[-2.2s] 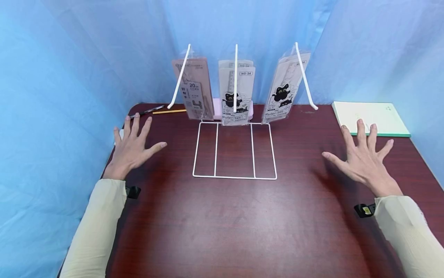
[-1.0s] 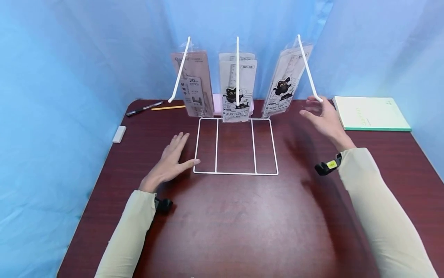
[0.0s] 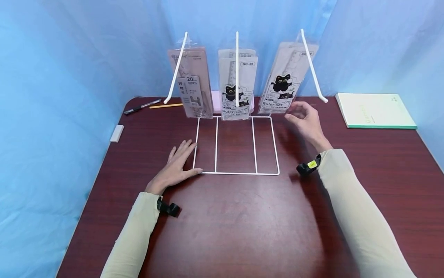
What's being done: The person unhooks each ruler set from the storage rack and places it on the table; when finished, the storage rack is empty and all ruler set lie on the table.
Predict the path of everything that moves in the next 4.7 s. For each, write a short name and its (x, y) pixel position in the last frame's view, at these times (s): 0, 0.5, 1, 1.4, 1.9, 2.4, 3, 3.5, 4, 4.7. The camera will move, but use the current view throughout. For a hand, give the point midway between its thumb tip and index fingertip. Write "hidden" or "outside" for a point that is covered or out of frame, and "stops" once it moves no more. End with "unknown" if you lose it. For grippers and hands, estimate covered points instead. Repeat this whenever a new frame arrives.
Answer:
ruler set pack with black cat print: (287, 78) (290, 80) (290, 81) (290, 84) (291, 87) (292, 92) (293, 96) (294, 101) (295, 106) (297, 112)
right hand: (289, 111) (287, 113) (287, 113) (290, 113) (291, 116) (291, 120) (293, 124) (294, 129) (294, 134) (295, 141)

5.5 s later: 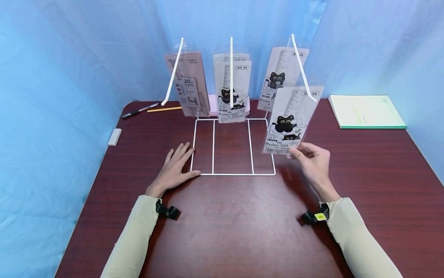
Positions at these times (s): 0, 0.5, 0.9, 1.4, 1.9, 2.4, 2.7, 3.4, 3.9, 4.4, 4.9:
ruler set pack with black cat print: (291, 120) (294, 125) (295, 128) (297, 132) (300, 137) (308, 140) (326, 138) (327, 132) (316, 135) (305, 142) (300, 150)
right hand: (291, 148) (293, 153) (295, 155) (296, 160) (298, 164) (303, 168) (316, 169) (325, 162) (325, 160) (319, 163) (314, 167)

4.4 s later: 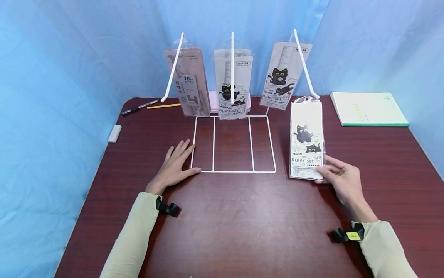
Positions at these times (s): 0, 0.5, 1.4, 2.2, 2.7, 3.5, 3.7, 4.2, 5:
ruler set pack with black cat print: (307, 140) (302, 149) (297, 153) (295, 153) (296, 157) stops
right hand: (321, 161) (316, 165) (314, 167) (314, 167) (313, 141) (294, 106) (291, 104) (282, 99) (281, 105)

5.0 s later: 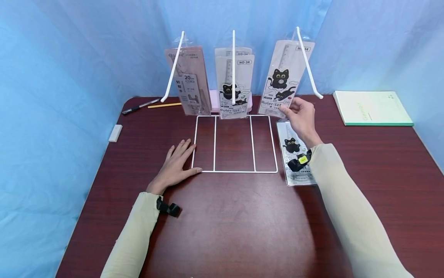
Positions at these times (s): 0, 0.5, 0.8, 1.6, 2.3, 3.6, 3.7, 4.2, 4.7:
ruler set pack with black cat print: (285, 78) (286, 80) (287, 83) (290, 90) (292, 99) (297, 114) (297, 114) (298, 119) (300, 125)
right hand: (283, 105) (284, 109) (286, 112) (289, 119) (291, 127) (295, 141) (295, 141) (296, 146) (298, 153)

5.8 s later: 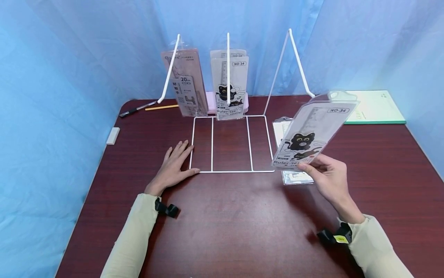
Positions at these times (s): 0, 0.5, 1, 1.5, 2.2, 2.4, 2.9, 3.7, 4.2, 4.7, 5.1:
ruler set pack with black cat print: (312, 135) (336, 133) (337, 131) (333, 136) (327, 144) (326, 148) (325, 150) stops
right hand: (303, 165) (324, 164) (341, 154) (344, 154) (344, 153) (341, 154) (339, 158) (339, 146) (309, 134) (279, 127) (262, 119)

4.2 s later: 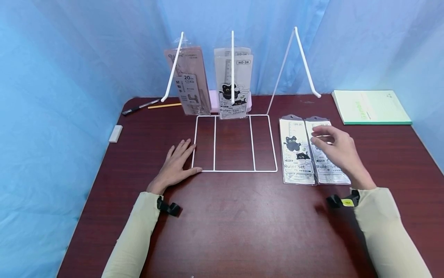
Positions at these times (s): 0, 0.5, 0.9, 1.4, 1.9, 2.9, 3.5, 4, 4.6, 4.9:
ruler set pack with black cat print: (234, 86) (234, 86) (234, 86) (234, 86) (233, 87) (233, 93) (233, 97) (233, 102) (234, 110) (235, 114)
right hand: (314, 134) (283, 127) (265, 118) (254, 110) (247, 111) (241, 116) (243, 122) (243, 126) (244, 134) (246, 139)

